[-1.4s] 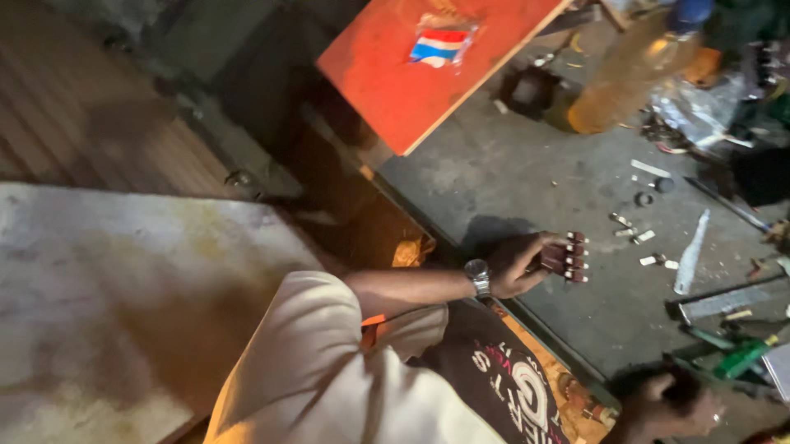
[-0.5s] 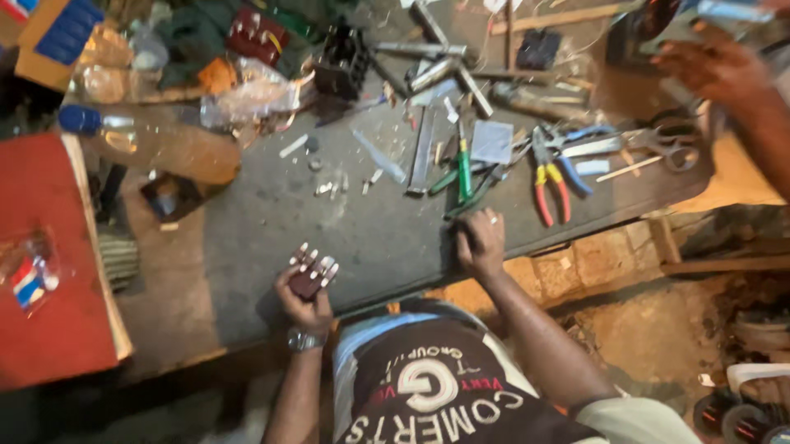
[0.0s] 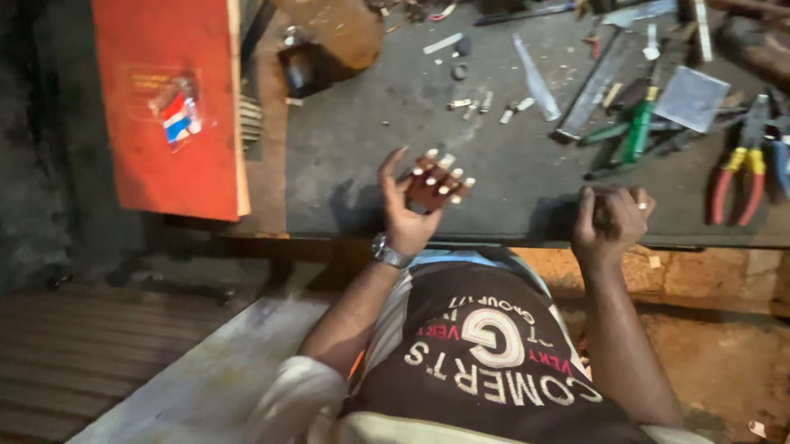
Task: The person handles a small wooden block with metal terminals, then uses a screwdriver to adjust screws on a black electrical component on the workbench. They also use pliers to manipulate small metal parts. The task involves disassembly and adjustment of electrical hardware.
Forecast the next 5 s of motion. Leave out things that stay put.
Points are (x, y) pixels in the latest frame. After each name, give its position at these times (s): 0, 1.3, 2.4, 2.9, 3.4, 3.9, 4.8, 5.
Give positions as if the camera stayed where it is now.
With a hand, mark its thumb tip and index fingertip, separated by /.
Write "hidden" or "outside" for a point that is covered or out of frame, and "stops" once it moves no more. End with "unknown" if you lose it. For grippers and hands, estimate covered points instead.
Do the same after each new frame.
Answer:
brown block with metal terminals: (436, 185) (413, 185) (485, 201) (492, 224) (476, 222) (491, 220) (509, 231) (506, 229)
green-handled screwdriver: (642, 120) (611, 134) (626, 178) (620, 195) stops
dark green sandpaper scrap: (601, 212) (622, 189) (597, 210) (602, 143) (641, 195) (543, 217) (539, 210) (538, 204)
left hand: (439, 192)/(411, 151) (408, 181)/(409, 141) (478, 182)/(490, 167) (465, 192)/(486, 197) (452, 188)/(470, 190) (474, 196)/(476, 188) (514, 245)/(497, 192) (514, 245)/(496, 191)
right hand: (587, 192)/(593, 192) (609, 167)/(627, 160) (587, 200)/(595, 172) (620, 128)/(625, 112) (615, 186)/(609, 181) (567, 235)/(536, 222) (530, 235)/(517, 222) (525, 235)/(515, 219)

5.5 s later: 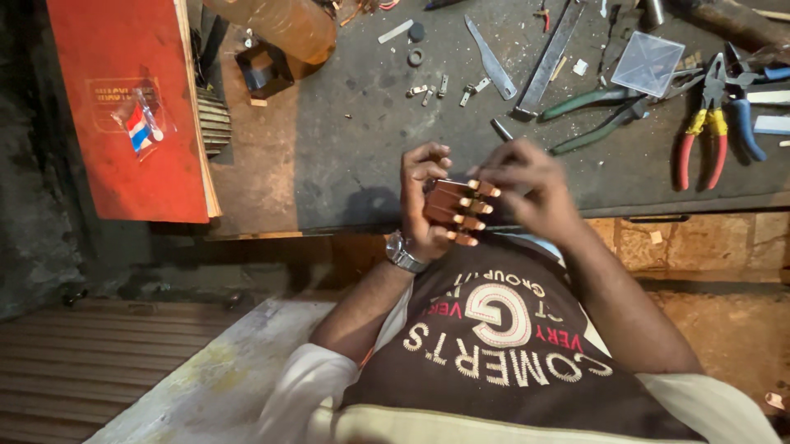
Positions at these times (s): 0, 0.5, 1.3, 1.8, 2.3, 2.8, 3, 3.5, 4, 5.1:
brown block with metal terminals: (459, 207) (460, 214) (449, 215) (470, 223) (476, 223) (483, 229) (476, 222) (481, 226) (476, 223) (472, 219)
dark green sandpaper scrap: (509, 195) (592, 131) (595, 119) stops
left hand: (459, 215)/(443, 170) (458, 242)/(437, 169) (470, 226)/(426, 176) (490, 256)/(448, 178) (491, 251)/(458, 174) (492, 254)/(470, 177) (492, 257)/(466, 174) (496, 255)/(474, 179) (485, 252)/(467, 174) (493, 229)/(466, 177)
right hand: (496, 191)/(488, 177) (585, 121)/(578, 118) (503, 206)/(494, 169) (491, 216)/(482, 156) (478, 221)/(468, 163) (470, 222)/(467, 159) (479, 212)/(480, 152) (475, 218)/(478, 162) (482, 211)/(477, 167) (479, 215)/(473, 181)

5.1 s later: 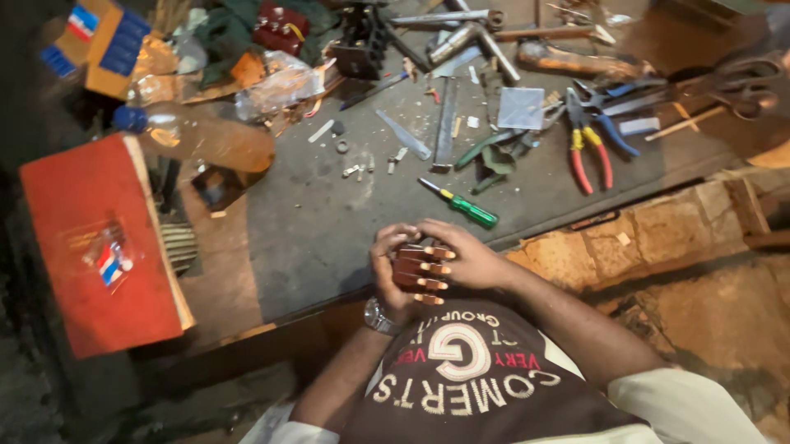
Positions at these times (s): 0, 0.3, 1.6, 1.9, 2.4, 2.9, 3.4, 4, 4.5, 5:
left hand: (436, 276)/(401, 236) (431, 282)/(403, 234) (429, 267)/(403, 231) (424, 260)/(403, 230) (424, 282)/(409, 230) (429, 281)/(411, 235) (426, 287)/(408, 235) (428, 285)/(411, 233) stops
right hand: (426, 266)/(413, 238) (433, 254)/(420, 221) (496, 199)/(490, 182) (496, 199)/(491, 184) (479, 224)/(471, 209) (434, 261)/(427, 233) stops

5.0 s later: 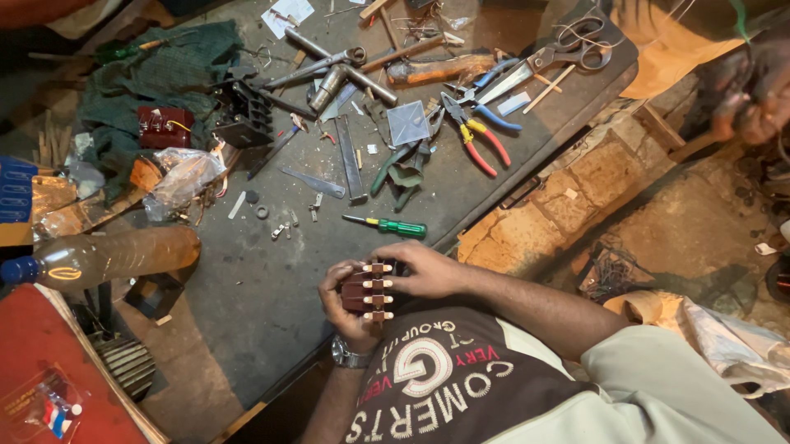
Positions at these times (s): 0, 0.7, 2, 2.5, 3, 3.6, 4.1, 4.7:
brown block with metal terminals: (367, 291) (377, 300) (394, 292) stops
left hand: (379, 312)/(349, 268) (393, 315)/(360, 275) (409, 305)/(373, 268) (406, 304)/(370, 267) (398, 303)/(370, 269) (393, 321)/(372, 269) (402, 311)/(372, 270) (404, 316)/(374, 269)
right hand: (382, 286)/(368, 265) (380, 298)/(349, 253) (391, 293)/(361, 255) (387, 288)/(359, 254) (398, 283)/(371, 253) (400, 284)/(373, 259) (394, 288)/(370, 265) (384, 290)/(355, 254)

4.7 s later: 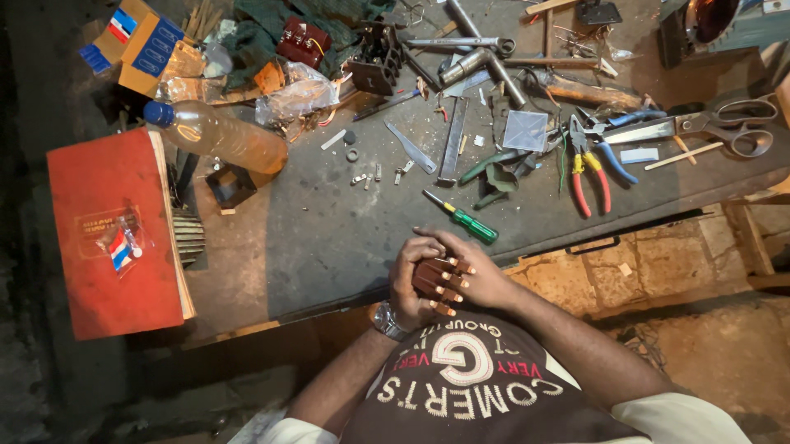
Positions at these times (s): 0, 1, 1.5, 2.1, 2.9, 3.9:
brown block with metal terminals: (441, 282) (437, 285) (430, 288) (390, 291) (337, 307) (340, 308)
left hand: (446, 305)/(433, 251) (446, 300)/(426, 256) (435, 307)/(419, 257) (400, 295)/(376, 264) (345, 307)/(325, 279) (344, 311)/(335, 280)
right hand: (431, 273)/(418, 230) (434, 277)/(422, 243) (430, 280)/(417, 244) (393, 284)/(386, 258) (341, 298)/(336, 275) (340, 299)/(332, 264)

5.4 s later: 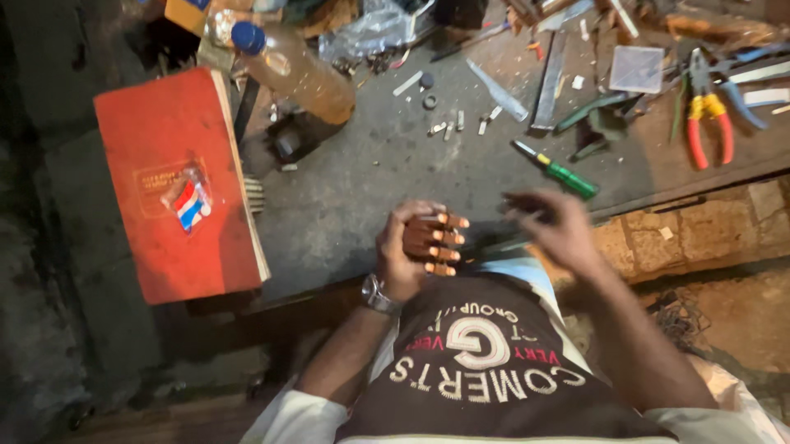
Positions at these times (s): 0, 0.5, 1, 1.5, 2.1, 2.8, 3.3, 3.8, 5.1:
brown block with metal terminals: (433, 242) (454, 254) stops
left hand: (434, 236)/(430, 209) (458, 248)/(453, 214) (454, 248)/(461, 225) (472, 262)/(461, 228) (476, 268)/(461, 220) (471, 268)/(464, 240) (461, 261)/(458, 220) (472, 261)/(461, 228) (472, 264)/(454, 230)
right hand: (512, 218)/(508, 197) (491, 261)/(473, 228) (494, 279)/(470, 239) (492, 290)/(472, 252) (483, 299)/(464, 262) (473, 310)/(453, 272) (478, 306)/(452, 267) (483, 295)/(458, 259) (515, 264)/(500, 220)

